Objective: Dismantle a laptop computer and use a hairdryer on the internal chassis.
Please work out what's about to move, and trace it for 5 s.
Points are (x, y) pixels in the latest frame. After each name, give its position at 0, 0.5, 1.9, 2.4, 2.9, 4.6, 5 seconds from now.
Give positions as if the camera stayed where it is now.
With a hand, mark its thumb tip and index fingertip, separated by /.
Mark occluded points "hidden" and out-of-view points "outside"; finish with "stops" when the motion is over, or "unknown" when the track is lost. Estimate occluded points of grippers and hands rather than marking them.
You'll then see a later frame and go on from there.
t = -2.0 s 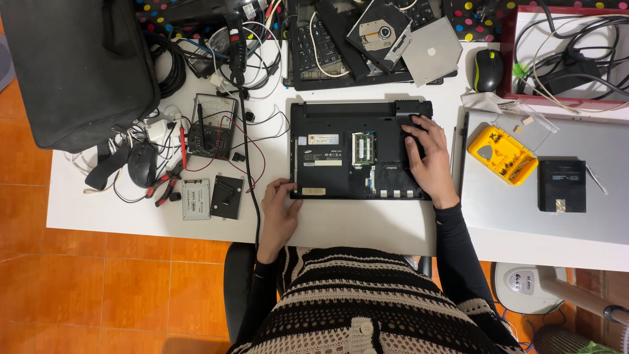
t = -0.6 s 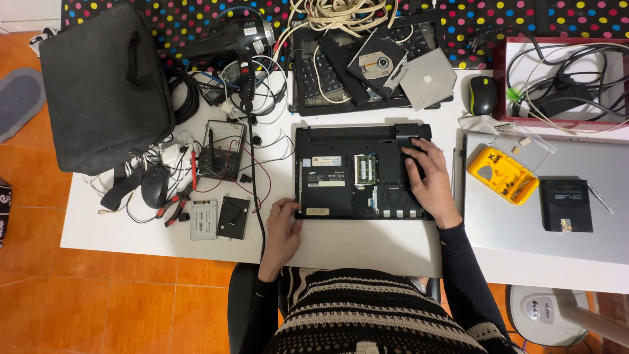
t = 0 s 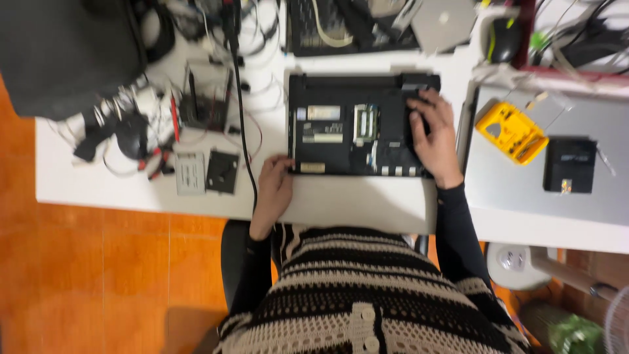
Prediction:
left hand: (286, 173)/(292, 163) (288, 166)/(293, 161) (287, 156)/(292, 132) (291, 163)/(293, 143) (289, 159)/(294, 141) (293, 144)/(288, 142) (293, 144)/(287, 141)

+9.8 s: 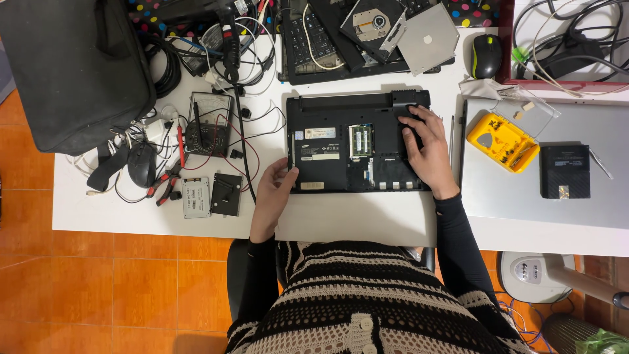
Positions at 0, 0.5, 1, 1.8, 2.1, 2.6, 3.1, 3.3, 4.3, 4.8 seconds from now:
left hand: (296, 170)/(288, 160) (293, 174)/(287, 167) (295, 176)/(286, 169) (305, 186)/(291, 170) (312, 196)/(293, 182) (314, 198)/(293, 185) (319, 196)/(295, 185) (319, 195)/(295, 184) (321, 172)/(295, 167) (292, 161)/(288, 155)

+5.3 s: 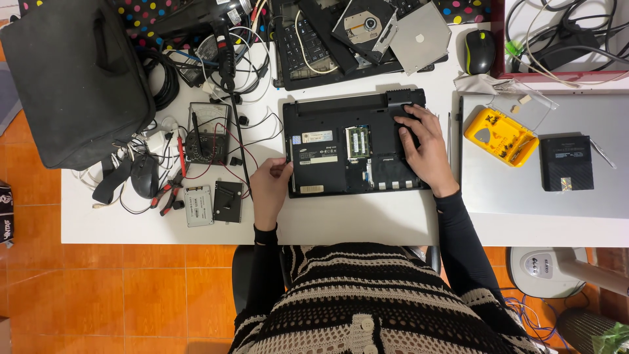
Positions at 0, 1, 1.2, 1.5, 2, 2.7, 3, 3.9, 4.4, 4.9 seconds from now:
black Samsung laptop: (356, 143) (356, 141) (356, 141) (355, 140) (356, 140) (355, 139) (356, 139) (362, 141) (370, 143) (372, 144)
left hand: (291, 164)/(285, 160) (290, 166)/(283, 160) (291, 168)/(286, 161) (292, 168)/(285, 161) (292, 168)/(286, 162) (291, 166)/(284, 160) (291, 167)/(285, 161) (293, 173)/(285, 160) (280, 195)/(302, 173) (279, 196)/(304, 173)
right hand: (401, 131)/(396, 119) (402, 128)/(397, 118) (402, 127)/(396, 117) (401, 127)/(396, 117) (402, 127)/(396, 116) (401, 126)/(395, 116) (403, 127)/(397, 117) (316, 172)/(295, 162) (316, 166)/(303, 164) (317, 169)/(313, 168)

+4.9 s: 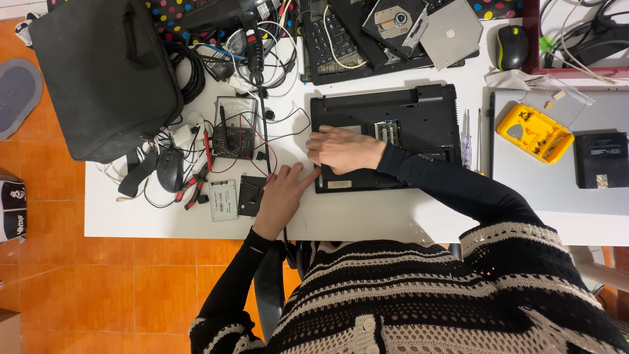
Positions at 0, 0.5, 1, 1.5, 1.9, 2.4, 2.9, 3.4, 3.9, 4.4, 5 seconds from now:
left hand: (292, 189)/(318, 166) (295, 189)/(315, 170) (328, 197)/(310, 180) (328, 196)/(314, 171) (326, 196)/(314, 175) (325, 196)/(313, 173) (319, 193)/(309, 177) (317, 197)/(313, 186) (314, 196)/(311, 185) (305, 170)/(310, 162) (311, 176)/(306, 166)
right hand: (331, 163)/(326, 162) (327, 173)/(321, 165) (321, 195)/(320, 173) (326, 190)/(321, 180) (326, 194)/(323, 184) (328, 190)/(317, 180) (325, 197)/(321, 177) (325, 196)/(324, 179) (325, 196)/(323, 179) (326, 194)/(316, 177) (392, 156)/(394, 142)

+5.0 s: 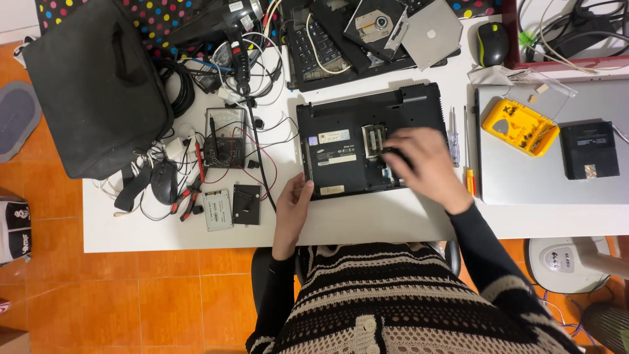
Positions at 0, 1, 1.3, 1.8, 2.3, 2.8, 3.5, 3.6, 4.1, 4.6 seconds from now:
left hand: (311, 184)/(306, 174) (312, 182)/(298, 168) (312, 181)/(298, 167) (307, 180)/(301, 168) (301, 179)/(302, 171) (309, 173)/(302, 170) (312, 175)/(300, 167) stops
right hand: (388, 161)/(389, 147) (422, 184)/(448, 149) (417, 186)/(445, 149) (418, 187)/(437, 154) (421, 186)/(429, 178) (420, 190)/(428, 183) stops

